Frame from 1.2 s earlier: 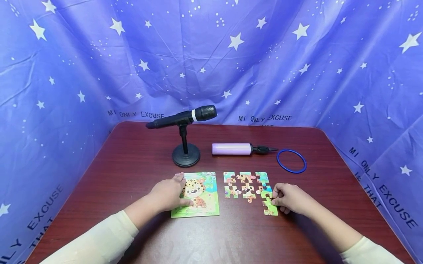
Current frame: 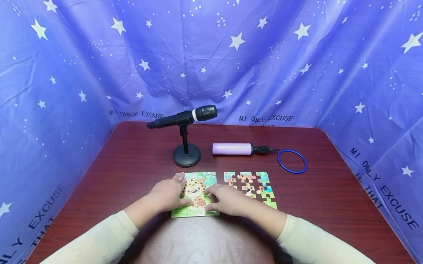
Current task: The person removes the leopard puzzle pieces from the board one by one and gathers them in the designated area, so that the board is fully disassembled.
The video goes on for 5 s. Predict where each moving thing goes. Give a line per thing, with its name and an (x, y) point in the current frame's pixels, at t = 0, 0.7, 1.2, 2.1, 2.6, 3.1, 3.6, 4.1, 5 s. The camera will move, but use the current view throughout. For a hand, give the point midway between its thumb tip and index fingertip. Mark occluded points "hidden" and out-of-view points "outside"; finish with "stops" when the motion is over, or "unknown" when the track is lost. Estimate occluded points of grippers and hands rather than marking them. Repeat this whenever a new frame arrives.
orange leopard body puzzle piece: (197, 208) (197, 205) (196, 204) (223, 192) (244, 196) (251, 205) stops
right hand: (207, 204) (207, 208) (207, 208) (234, 195) (256, 199) (264, 208) (264, 210) (264, 211) (241, 197)

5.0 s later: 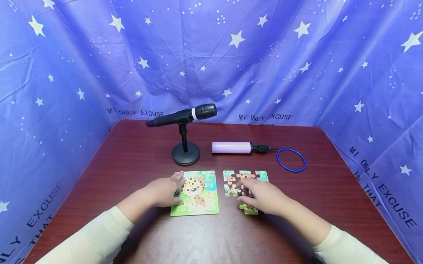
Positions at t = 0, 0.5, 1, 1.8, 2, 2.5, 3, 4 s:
green corner puzzle piece: (179, 209) (179, 209) (179, 209) (181, 203) (182, 200) (205, 197) (227, 200) (232, 207)
right hand: (240, 196) (202, 199) (190, 206) (189, 202) (190, 202) (212, 193) (236, 196) (240, 203)

